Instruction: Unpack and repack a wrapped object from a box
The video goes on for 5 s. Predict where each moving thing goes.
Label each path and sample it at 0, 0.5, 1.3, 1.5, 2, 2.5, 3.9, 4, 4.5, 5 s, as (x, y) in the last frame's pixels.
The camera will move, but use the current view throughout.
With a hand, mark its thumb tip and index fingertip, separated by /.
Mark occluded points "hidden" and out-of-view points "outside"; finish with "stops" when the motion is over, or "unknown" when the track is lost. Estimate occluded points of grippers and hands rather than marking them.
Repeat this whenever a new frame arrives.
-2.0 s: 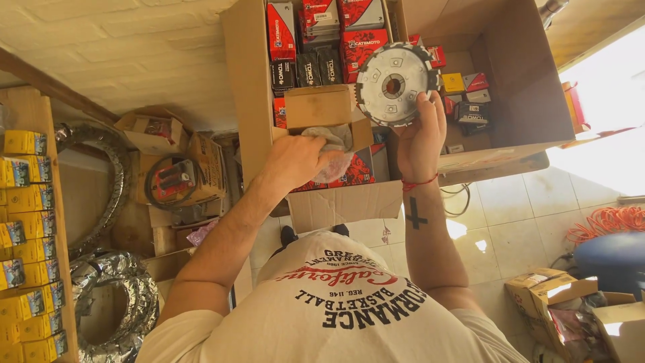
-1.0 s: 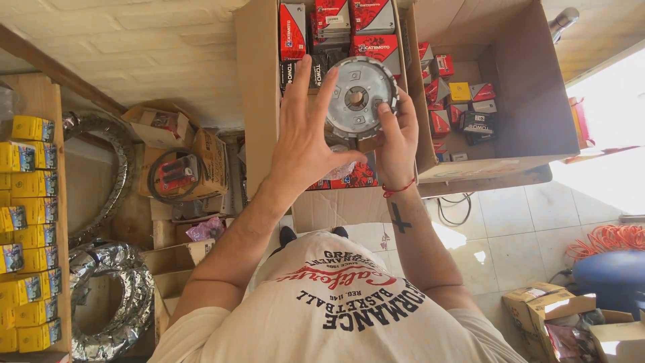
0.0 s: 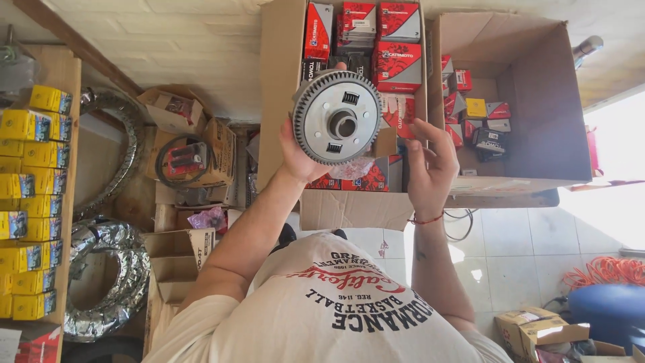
metal clutch basket gear: (337, 117) (324, 113) (337, 111) (339, 110) (368, 120) (382, 113) (401, 120) (398, 118) (379, 131) (374, 132)
bubble wrap bag: (352, 167) (352, 167) (352, 167) (352, 167) (352, 167) (352, 167) (343, 115) (342, 120) (356, 71) (356, 70)
left hand: (294, 123)/(335, 79) (279, 106)/(333, 87) (286, 109)/(342, 86) (292, 114)/(336, 77) (382, 166)/(357, 91) (379, 180)/(375, 69) (342, 102)/(336, 103) (341, 91)/(340, 105) (393, 127)/(400, 122) (379, 107)/(401, 88)
right hand: (414, 138)/(416, 122) (401, 165)/(401, 155) (388, 174)/(393, 156) (417, 158)/(433, 139) (379, 159)/(382, 129) (403, 140)/(397, 123) (429, 147)/(418, 124) (425, 148)/(418, 124) (393, 155)/(392, 133) (378, 158)/(386, 128)

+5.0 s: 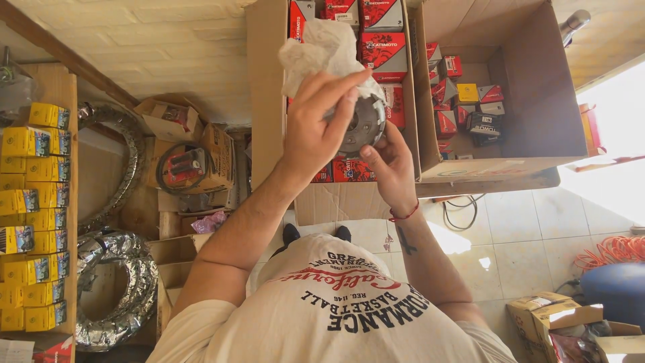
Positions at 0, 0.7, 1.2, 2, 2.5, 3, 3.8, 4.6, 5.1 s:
metal clutch basket gear: (359, 121) (372, 104) (368, 110) (373, 101) (384, 84) (366, 90) (371, 90) (369, 87) (338, 103)
bubble wrap bag: (322, 55) (351, 54) (351, 69) (362, 57) (355, 67) (358, 86) (364, 101) (368, 99) (351, 115)
left hand: (352, 92)/(372, 71) (326, 114)/(323, 109) (341, 86)/(335, 84) (319, 106)/(326, 101) (344, 145)/(351, 143) (345, 162)/(360, 152) (376, 182)/(388, 163) (350, 154)/(345, 148) (318, 115)/(320, 109)
right hand: (364, 147)/(371, 117) (401, 131)/(391, 110) (386, 142)/(388, 107) (406, 127)/(389, 116) (405, 122)/(396, 103) (385, 131)/(385, 114) (390, 145)/(382, 134) (391, 138)/(394, 124) (390, 123)/(388, 113)

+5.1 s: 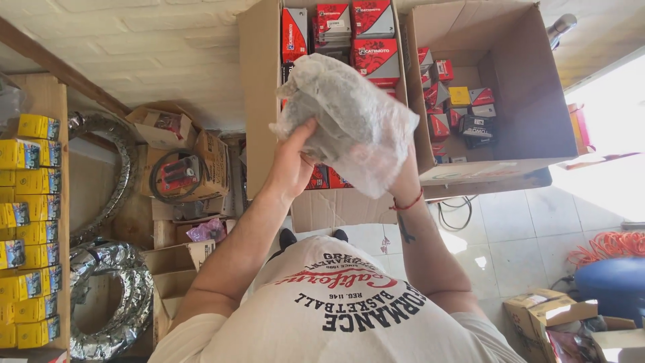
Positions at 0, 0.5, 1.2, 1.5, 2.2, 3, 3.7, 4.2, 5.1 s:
metal clutch basket gear: (333, 109) (313, 102) (344, 103) (346, 111) (317, 133) (317, 141) hidden hidden hidden
bubble wrap bag: (346, 121) (329, 102) (342, 96) (342, 109) (314, 131) (318, 141) (322, 138) (333, 137) hidden
red and grey Catimoto box: (317, 127) (317, 127) (317, 127) (317, 127) (303, 121) (307, 122) (307, 108) (326, 115) (323, 119)
left hand: (313, 121)/(314, 115) (302, 117)/(300, 101) (336, 124)/(318, 86) (285, 119)/(271, 108) (284, 134)/(284, 140) (284, 138)/(285, 142) (297, 137)/(299, 133) (301, 144)/(302, 135) (313, 148)/(312, 144)
right hand: (385, 128)/(382, 118) (347, 157)/(385, 87) (364, 118)/(384, 76) (376, 111)/(368, 85) (338, 133)/(315, 119) (334, 149)/(314, 127) (331, 156)/(329, 140) (377, 151)/(373, 127) (355, 141)/(359, 134)

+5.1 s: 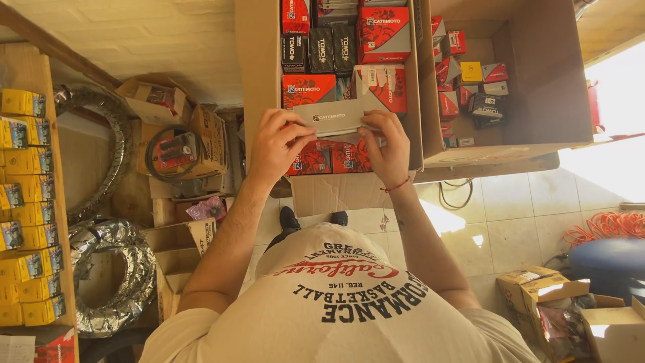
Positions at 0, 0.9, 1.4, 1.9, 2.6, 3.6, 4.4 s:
red and grey Catimoto box: (333, 118) (331, 122) (332, 132) (345, 113) (357, 88) (391, 78) (392, 78)
left hand: (316, 134)/(315, 130) (326, 142)/(312, 126) (322, 154)/(313, 116) (321, 176)/(318, 120) (345, 102)/(333, 86) (384, 73)/(361, 99) (327, 63)/(325, 62)
right hand: (360, 127)/(365, 119) (355, 137)/(360, 127) (374, 136)/(366, 134) (354, 140)/(380, 112) (404, 114)/(414, 94) (426, 109)/(435, 92) (435, 107)/(438, 92)

